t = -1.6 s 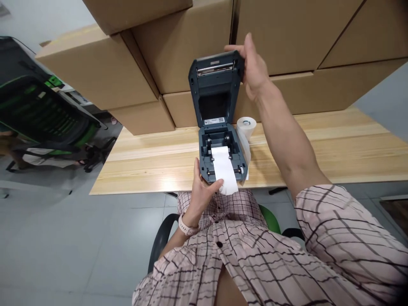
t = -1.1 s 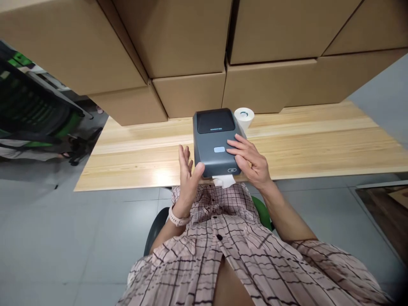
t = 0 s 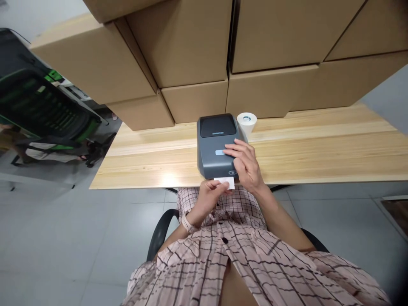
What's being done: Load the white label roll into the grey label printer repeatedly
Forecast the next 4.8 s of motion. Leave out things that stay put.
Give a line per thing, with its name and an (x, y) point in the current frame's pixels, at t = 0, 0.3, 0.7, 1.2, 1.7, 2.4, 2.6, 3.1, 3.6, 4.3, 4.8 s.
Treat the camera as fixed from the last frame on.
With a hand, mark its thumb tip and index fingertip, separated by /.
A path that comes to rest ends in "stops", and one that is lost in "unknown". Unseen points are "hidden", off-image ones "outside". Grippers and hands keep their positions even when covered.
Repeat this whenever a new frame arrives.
grey label printer: (219, 145) (219, 146) (218, 141) (216, 125) (219, 126) (218, 122) (218, 123) (217, 121) (216, 119) (219, 123) (217, 124)
small narrow white label roll: (225, 183) (225, 183) (225, 183) (225, 183) (215, 147) (276, 150) (267, 148) stops
large wide white label roll: (246, 125) (246, 125) (246, 125) (246, 125) (246, 125) (246, 125) (246, 125) (245, 125) (221, 127) (214, 142) (214, 140)
right hand: (235, 160)/(221, 154) (220, 167)/(216, 156) (242, 165)/(235, 125) (225, 45)/(227, 28) (212, 140)/(214, 144) (278, 153)/(271, 139) (269, 153)/(266, 141) (248, 136)/(243, 118) (232, 147)/(218, 130) (212, 153)/(206, 138) (213, 183)/(203, 167)

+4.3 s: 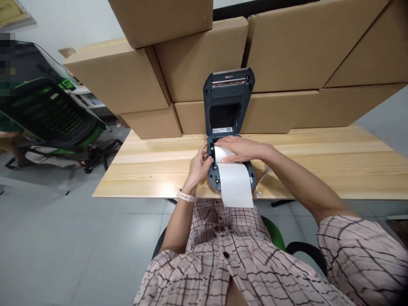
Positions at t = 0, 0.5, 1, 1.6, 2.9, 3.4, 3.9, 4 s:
grey label printer: (228, 136) (226, 136) (227, 137) (228, 135) (229, 156) stops
large wide white label roll: (226, 154) (229, 153) (228, 153) (228, 151) (236, 203) stops
left hand: (211, 158)/(209, 141) (210, 157)/(210, 144) (210, 156)/(211, 146) (227, 169)/(212, 150) (223, 170)/(210, 154) (219, 185)/(205, 169) (239, 205)/(234, 212) (231, 201)/(227, 214)
right hand: (221, 164)/(214, 149) (224, 195)/(213, 178) (226, 196)/(216, 179) (265, 120)/(254, 113) (243, 169)/(248, 142) (243, 168)/(252, 141) (243, 168)/(249, 144) (240, 171)/(236, 162)

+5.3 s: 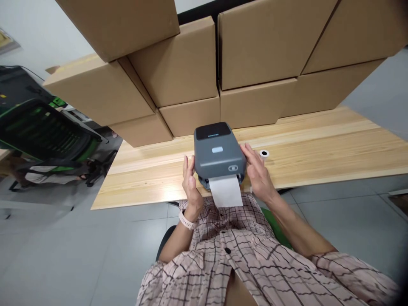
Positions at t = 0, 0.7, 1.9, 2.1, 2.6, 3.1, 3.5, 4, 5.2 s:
grey label printer: (218, 154) (213, 136) stops
small narrow white label roll: (263, 156) (263, 156) (263, 156) (263, 156) (263, 156) (296, 155) (214, 158) (212, 157) (213, 160)
large wide white label roll: (226, 191) (226, 191) (253, 126) (247, 127) (241, 133) stops
left hand: (189, 173)/(193, 156) (203, 156)/(198, 144) (201, 159)/(202, 148) (201, 159)/(201, 147) (201, 159)/(202, 147) (202, 160)/(202, 147) (201, 158)/(199, 147) (203, 156)/(201, 146) (204, 156)/(203, 146)
right hand: (247, 165)/(238, 143) (215, 87)/(225, 60) (251, 131)/(246, 103) (243, 129)/(242, 106) (261, 141)/(258, 130) (294, 159)/(263, 159) (214, 158)/(208, 158) (212, 162)/(206, 154) (215, 177)/(209, 165)

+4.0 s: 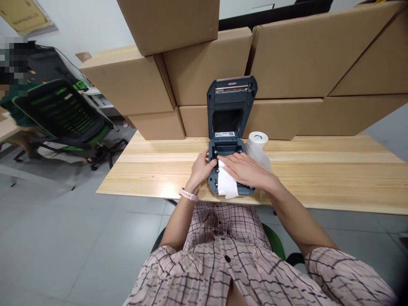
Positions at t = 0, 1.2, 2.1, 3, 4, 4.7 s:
grey label printer: (229, 140) (229, 141) (228, 140) (229, 140) (230, 162) (231, 163)
small narrow white label roll: (225, 162) (225, 166) (227, 165) (229, 165) (234, 199) hidden
left hand: (214, 160)/(212, 150) (215, 160)/(214, 150) (215, 159)/(213, 149) (224, 185)/(228, 174) (226, 172)/(209, 153) unknown
right hand: (223, 168)/(217, 159) (224, 183)/(219, 170) (228, 204)/(217, 179) (244, 198)/(231, 178) (245, 172)/(235, 164) (245, 173)/(239, 168)

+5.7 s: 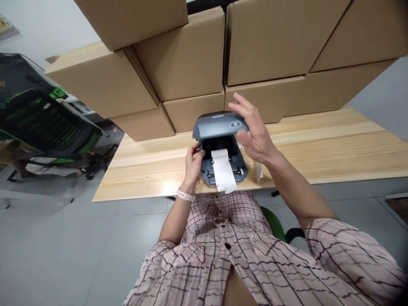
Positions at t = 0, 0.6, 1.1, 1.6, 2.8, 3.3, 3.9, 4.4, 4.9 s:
grey label printer: (220, 146) (217, 132) (217, 131) (218, 132) (218, 133) (217, 131) stops
small narrow white label roll: (220, 156) (220, 156) (220, 155) (301, 162) (260, 152) stops
large wide white label roll: (244, 131) (244, 131) (244, 131) (244, 131) hidden (216, 148) (217, 149) (216, 146) (216, 146)
left hand: (203, 151)/(201, 146) (209, 152)/(203, 142) (208, 153)/(202, 139) (205, 155)/(203, 140) (204, 153)/(195, 137) (204, 153)/(197, 136) (204, 154)/(199, 136) (204, 154)/(202, 138) (204, 155)/(203, 139)
right hand: (239, 135)/(226, 104) (223, 104)/(218, 104) (214, 155)/(209, 152) (300, 164)/(293, 158) unknown

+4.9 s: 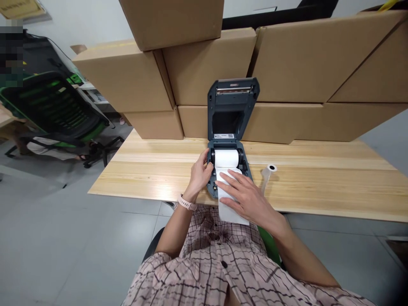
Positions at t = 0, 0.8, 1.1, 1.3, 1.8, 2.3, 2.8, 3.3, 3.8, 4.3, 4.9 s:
grey label printer: (229, 142) (229, 142) (229, 142) (229, 142) (228, 142) (228, 142) (231, 167) (229, 164) (229, 165) (230, 167) (230, 164)
large wide white label roll: (226, 158) (227, 159) (227, 159) (227, 160) (227, 161) (226, 161) (232, 210) (232, 210) (232, 210) (232, 217) (231, 212)
left hand: (211, 164)/(211, 148) (211, 163)/(211, 150) (216, 164)/(210, 151) (222, 174)/(209, 157) (223, 188)/(216, 163) (236, 203)/(238, 183) (208, 205)/(216, 204) (218, 173)/(213, 160) (216, 203)/(211, 204) (235, 218)/(228, 219) (205, 179)/(202, 171)
right hand: (220, 198)/(214, 184) (217, 203)/(213, 184) (216, 208)/(211, 186) (235, 195)/(224, 180) (250, 75)/(244, 75) (259, 81)/(244, 78) (252, 182)/(239, 169) (243, 181)/(247, 157) (243, 179)/(247, 155) (242, 181)/(248, 157) (229, 190)/(227, 176)

